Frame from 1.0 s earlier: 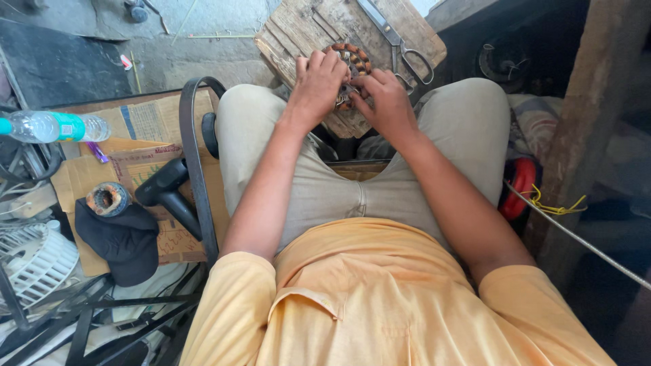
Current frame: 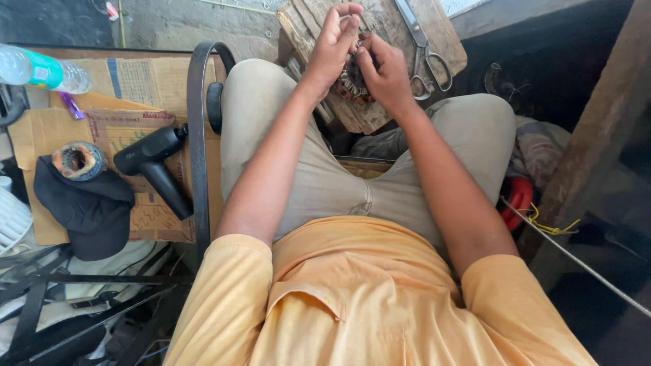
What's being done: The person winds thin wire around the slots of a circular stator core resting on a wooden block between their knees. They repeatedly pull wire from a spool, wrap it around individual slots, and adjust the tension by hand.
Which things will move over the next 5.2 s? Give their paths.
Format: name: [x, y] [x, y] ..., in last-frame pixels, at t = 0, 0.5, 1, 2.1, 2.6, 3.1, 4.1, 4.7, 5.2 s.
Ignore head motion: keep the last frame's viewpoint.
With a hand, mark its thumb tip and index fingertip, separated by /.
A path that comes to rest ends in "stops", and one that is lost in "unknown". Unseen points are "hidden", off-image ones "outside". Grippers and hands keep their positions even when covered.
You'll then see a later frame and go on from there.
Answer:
thin white winding wire: hidden hidden [355, 41] [378, 16] [420, 83] [439, 101] [448, 87] [416, 103] [399, 103]
left hand: [358, 19]/[362, 10] [365, 19]/[365, 10] [351, 12]/[356, 3] [353, 7]/[352, 8] [386, 69]/[378, 67] [360, 48]/[362, 61] [422, 96]/[425, 96] [390, 55]/[399, 44] [384, 56]/[388, 47]
right hand: [359, 49]/[363, 54] [369, 47]/[372, 61] [361, 50]/[362, 58] [411, 14]/[397, 29] [469, 23]/[449, 36] [504, 61]/[491, 68] [458, 110]/[439, 78] [426, 159]/[399, 118] [419, 152]/[396, 125]

